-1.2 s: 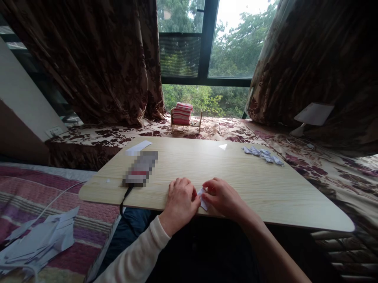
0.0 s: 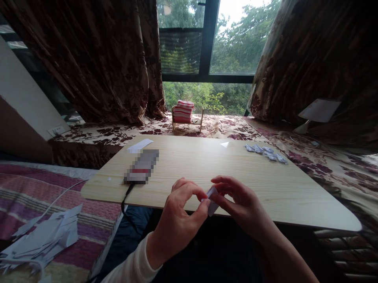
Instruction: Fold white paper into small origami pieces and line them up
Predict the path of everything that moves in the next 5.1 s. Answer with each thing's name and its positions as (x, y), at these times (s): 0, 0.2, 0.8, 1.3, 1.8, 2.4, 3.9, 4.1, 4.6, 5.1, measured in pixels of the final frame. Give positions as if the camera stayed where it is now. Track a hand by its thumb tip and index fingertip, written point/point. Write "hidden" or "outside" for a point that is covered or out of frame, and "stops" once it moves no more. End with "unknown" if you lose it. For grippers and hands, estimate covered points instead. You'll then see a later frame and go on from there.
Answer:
small folded white paper: (213, 201) (211, 202) (209, 202) (205, 205) (204, 211) (207, 206) (206, 214) (208, 214) (209, 209) (211, 204)
left hand: (204, 199)/(206, 203) (204, 193)/(206, 196) (205, 196)/(211, 197) (202, 198)/(209, 207) (202, 200)/(208, 206) (203, 201)/(204, 208) (204, 203)/(209, 211) (205, 204)/(209, 211) (214, 202)/(210, 212) (205, 198)/(209, 207)
right hand: (212, 196)/(211, 183) (213, 195)/(212, 186) (210, 197)/(207, 194) (211, 198)/(205, 200) (212, 200)/(205, 205) (212, 199)/(207, 204) (214, 205)/(211, 208) (214, 204)/(212, 206) (216, 200)/(212, 202) (217, 195)/(212, 189)

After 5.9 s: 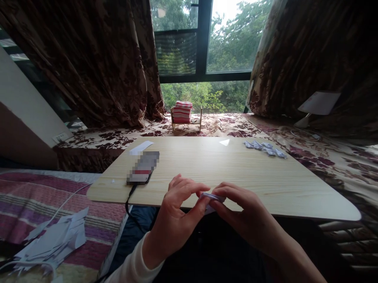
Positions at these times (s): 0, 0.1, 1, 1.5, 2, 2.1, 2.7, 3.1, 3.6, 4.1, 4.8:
small folded white paper: (210, 202) (211, 202) (212, 205) (209, 206) (208, 207) (209, 207) (210, 202) (201, 176) (200, 176) (200, 174) (201, 171)
left hand: (206, 199)/(212, 194) (206, 198)/(212, 196) (207, 196)/(207, 199) (205, 198)/(206, 203) (205, 198)/(207, 204) (205, 198)/(208, 204) (206, 195)/(210, 202) (194, 179)/(198, 185) (203, 184)/(204, 194) (206, 185)/(206, 197) (205, 185)/(207, 191)
right hand: (212, 202)/(209, 205) (211, 202)/(209, 204) (213, 201)/(212, 201) (215, 199)/(216, 200) (212, 200)/(213, 204) (213, 199)/(213, 204) (214, 190)/(212, 194) (213, 178)/(211, 188) (212, 172)/(212, 186) (208, 177)/(207, 186) (207, 178)/(207, 186)

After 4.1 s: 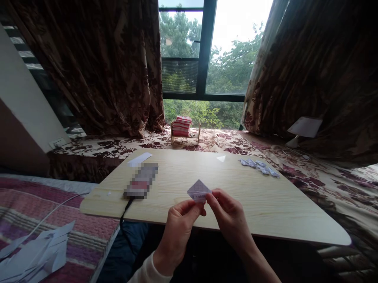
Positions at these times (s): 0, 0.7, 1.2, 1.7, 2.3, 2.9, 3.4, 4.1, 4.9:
small folded white paper: (199, 192) (200, 189) (199, 196) (197, 197) (192, 192) (194, 196) (193, 207) (196, 211) (201, 211)
left hand: (204, 203)/(204, 216) (204, 203)/(205, 209) (198, 193)/(203, 199) (195, 196)/(199, 206) (193, 192)/(199, 193) (194, 190)/(202, 191) (194, 197)/(196, 198) (196, 197)/(204, 204) (198, 204)/(209, 202)
right hand: (207, 195)/(205, 204) (205, 196)/(205, 204) (203, 202)/(206, 211) (202, 201)/(202, 208) (201, 199)/(202, 198) (199, 201)/(196, 201) (200, 203)/(199, 207) (203, 204)/(201, 209) (208, 204)/(203, 207)

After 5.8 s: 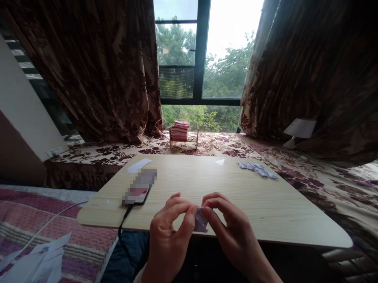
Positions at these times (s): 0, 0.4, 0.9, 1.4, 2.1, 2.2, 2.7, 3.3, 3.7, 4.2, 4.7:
small folded white paper: (200, 220) (200, 219) (201, 223) (201, 221) (206, 215) (206, 214) (201, 217) (201, 221) (199, 219) (200, 218) (203, 217)
left hand: (192, 210)/(198, 212) (193, 208)/(197, 210) (200, 212)/(202, 219) (198, 209)/(202, 217) (207, 219)/(211, 216) (209, 218)/(213, 213) (202, 215)/(208, 217) (203, 215)/(205, 227) (200, 213)/(203, 224) (202, 214)/(207, 216) (198, 212)/(202, 212)
right hand: (207, 208)/(206, 219) (208, 207)/(208, 214) (208, 210)/(209, 220) (204, 213)/(206, 223) (207, 205)/(207, 215) (207, 205)/(208, 215) (203, 204)/(203, 218) (202, 208)/(204, 219) (206, 212)/(207, 225) stops

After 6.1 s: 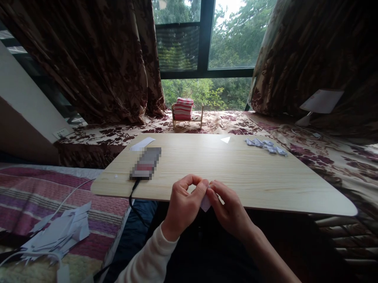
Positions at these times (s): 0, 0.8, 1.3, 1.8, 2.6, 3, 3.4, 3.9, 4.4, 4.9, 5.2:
small folded white paper: (206, 200) (208, 191) (214, 191) (217, 197) (208, 191) (210, 180) (211, 183) (209, 174) (201, 168) (202, 170) (200, 174)
left hand: (208, 181)/(207, 189) (205, 180)/(206, 187) (211, 191)/(212, 191) (210, 192)/(215, 198) (208, 174)/(211, 185) (214, 184)/(217, 184) (215, 187)/(216, 182) (207, 172)/(212, 172) (199, 166)/(203, 161) (198, 175)/(203, 172) (194, 180)/(201, 178)
right hand: (208, 190)/(210, 203) (212, 187)/(213, 199) (218, 180)/(216, 188) (217, 181)/(213, 194) (215, 184)/(215, 196) (222, 178)/(217, 184) (221, 188)/(218, 179) (218, 174)/(214, 166) (211, 170)/(208, 168) (215, 173)/(210, 170) (212, 177)/(207, 171)

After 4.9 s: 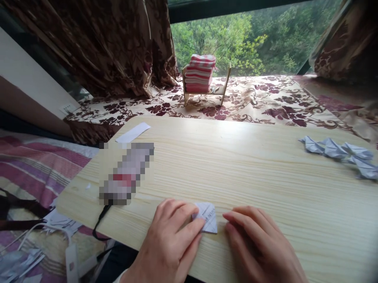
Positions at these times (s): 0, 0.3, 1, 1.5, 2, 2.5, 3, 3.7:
small folded white paper: (206, 218) (200, 228) (202, 273) (199, 281) outside outside outside outside
left hand: (196, 231)/(208, 225) (187, 242)/(201, 239) outside outside outside outside outside outside/(204, 282)
right hand: (232, 227)/(222, 219) (224, 233)/(216, 218) (209, 268)/(211, 254) (208, 271)/(203, 263) outside/(203, 281) outside outside (214, 276)/(209, 278)

